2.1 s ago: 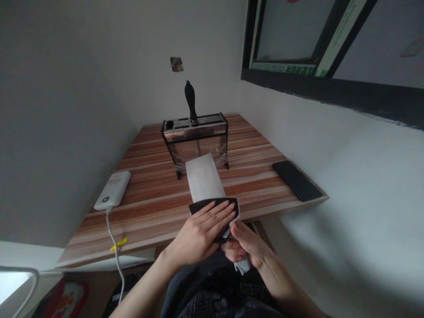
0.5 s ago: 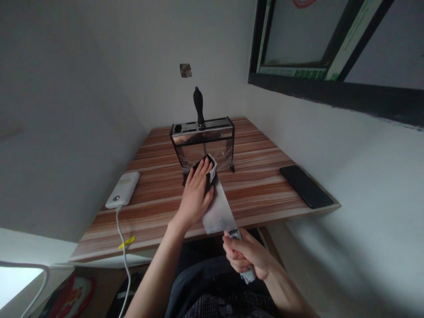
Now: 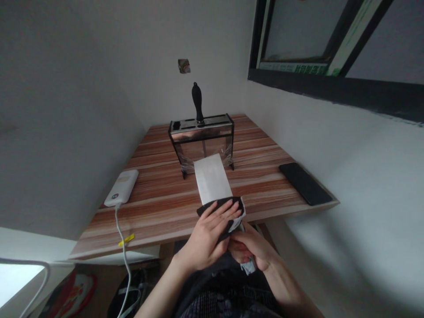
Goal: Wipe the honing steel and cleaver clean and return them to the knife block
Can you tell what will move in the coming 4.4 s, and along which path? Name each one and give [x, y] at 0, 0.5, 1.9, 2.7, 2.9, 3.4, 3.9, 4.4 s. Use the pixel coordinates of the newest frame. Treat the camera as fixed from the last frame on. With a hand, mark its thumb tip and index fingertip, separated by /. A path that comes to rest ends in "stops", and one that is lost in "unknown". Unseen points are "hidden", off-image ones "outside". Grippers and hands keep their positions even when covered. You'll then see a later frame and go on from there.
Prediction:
steel cleaver: [217, 193] [215, 195] [217, 202] [217, 196] [215, 194] [218, 200] [216, 198] [221, 188]
black and white cleaning cloth: [223, 214] [223, 220] [206, 170] [226, 222] [224, 220] [208, 179] [203, 164] [222, 199]
left hand: [227, 235]/[241, 214] [225, 244]/[240, 221] [212, 186]/[218, 163] [227, 249]/[243, 226] [228, 247]/[242, 223] [217, 195]/[221, 173] [212, 176]/[214, 155] [227, 220]/[239, 201]
right hand: [224, 231]/[231, 234] [221, 232]/[228, 233] [225, 235]/[232, 244] [225, 233]/[231, 233] [224, 235]/[229, 231] [223, 238]/[229, 241] [224, 238]/[232, 243] [230, 229]/[235, 236]

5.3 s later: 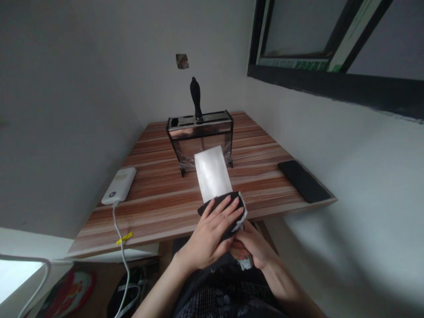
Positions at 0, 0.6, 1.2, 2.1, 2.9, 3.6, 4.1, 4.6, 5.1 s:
steel cleaver: [216, 186] [214, 197] [211, 199] [220, 191] [213, 185] [214, 197] [217, 189] stops
black and white cleaning cloth: [225, 211] [207, 179] [198, 166] [227, 218] [219, 197] [204, 162] [218, 190] [228, 220] [228, 220]
left hand: [231, 236]/[244, 211] [216, 197]/[222, 173] [206, 179]/[209, 157] [231, 243]/[246, 222] [226, 217]/[236, 194] [211, 175]/[217, 154] [225, 209]/[236, 189] [231, 248]/[246, 225] [230, 249]/[245, 226]
right hand: [222, 230]/[227, 226] [220, 237]/[226, 242] [218, 239]/[225, 243] [223, 232]/[235, 232] [222, 237]/[226, 235] [220, 236]/[228, 240] [225, 230]/[234, 239] [222, 228]/[225, 227] [225, 233]/[228, 228]

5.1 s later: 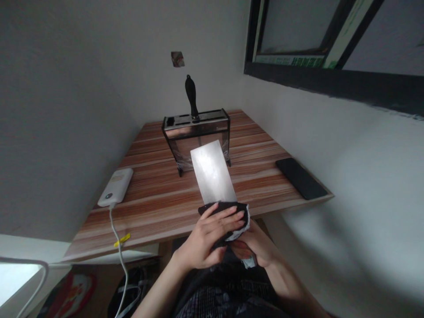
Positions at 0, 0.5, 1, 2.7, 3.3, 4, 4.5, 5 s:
black and white cleaning cloth: [227, 219] [213, 183] [204, 154] [228, 219] [209, 158] [209, 169] [228, 221] [228, 221]
left hand: [229, 249]/[243, 225] [218, 206]/[230, 185] [210, 168]/[216, 145] [229, 246]/[243, 223] [211, 170]/[219, 150] [211, 185]/[220, 166] [226, 243]/[241, 222] [228, 246]/[242, 224]
right hand: [224, 233]/[226, 227] [226, 236]/[229, 235] [227, 237]/[231, 236] [223, 228]/[227, 227] [224, 234]/[231, 236] [224, 232]/[230, 235] [225, 227]/[228, 227] unknown

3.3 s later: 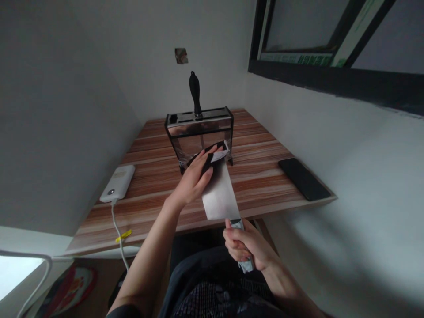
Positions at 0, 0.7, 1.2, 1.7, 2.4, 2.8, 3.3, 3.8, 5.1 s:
black and white cleaning cloth: [211, 156] [211, 167] [229, 220] [229, 220] [213, 163] [208, 156] [219, 181] [230, 208] [206, 162]
left hand: [214, 169]/[222, 149] [213, 184]/[223, 165] [227, 242]/[242, 222] [229, 246]/[244, 224] [220, 179]/[227, 159] [219, 169]/[222, 146] unknown
right hand: [225, 233]/[232, 235] [225, 231]/[231, 234] [226, 226]/[229, 226] unknown

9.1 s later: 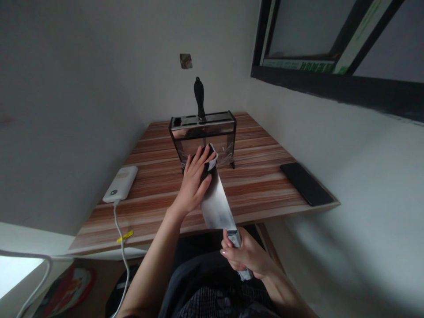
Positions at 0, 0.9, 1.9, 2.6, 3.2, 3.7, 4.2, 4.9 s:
steel cleaver: [215, 197] [219, 192] [205, 198] [210, 194] [210, 192] [206, 183] [204, 176] [212, 176]
black and white cleaning cloth: hidden [227, 220] [204, 222] [170, 205] [224, 218] [226, 205] [217, 191] [190, 161]
right hand: [222, 253]/[231, 247] [224, 239]/[231, 239] [219, 233]/[221, 227] [223, 229]/[226, 225] [232, 227]/[225, 226] [231, 219]/[224, 216] [228, 213]/[223, 208] [220, 209]/[223, 206]

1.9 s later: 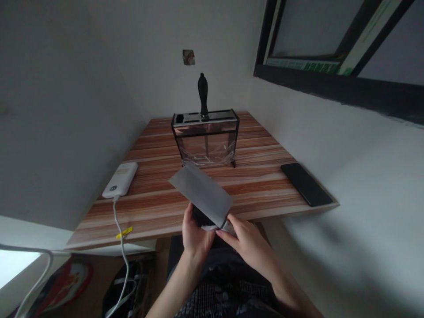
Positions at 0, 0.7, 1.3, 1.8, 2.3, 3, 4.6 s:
steel cleaver: [205, 196] [210, 193] [210, 190] [207, 181] [205, 174] [212, 174] [210, 155]
black and white cleaning cloth: [204, 220] [171, 202] [224, 217] [226, 204] [218, 189] [192, 158] [220, 177]
left hand: [194, 201]/[201, 197] [164, 210]/[166, 193] [231, 234]/[242, 214] [233, 223]/[244, 201] [227, 203]/[235, 185] [202, 165]/[206, 149] [230, 189]/[239, 173]
right hand: [219, 231]/[220, 225] [223, 227]/[226, 223] [232, 226]/[224, 224] [231, 217]/[224, 215] [228, 212]/[222, 207] [220, 208]/[223, 205] [224, 193]/[218, 194]

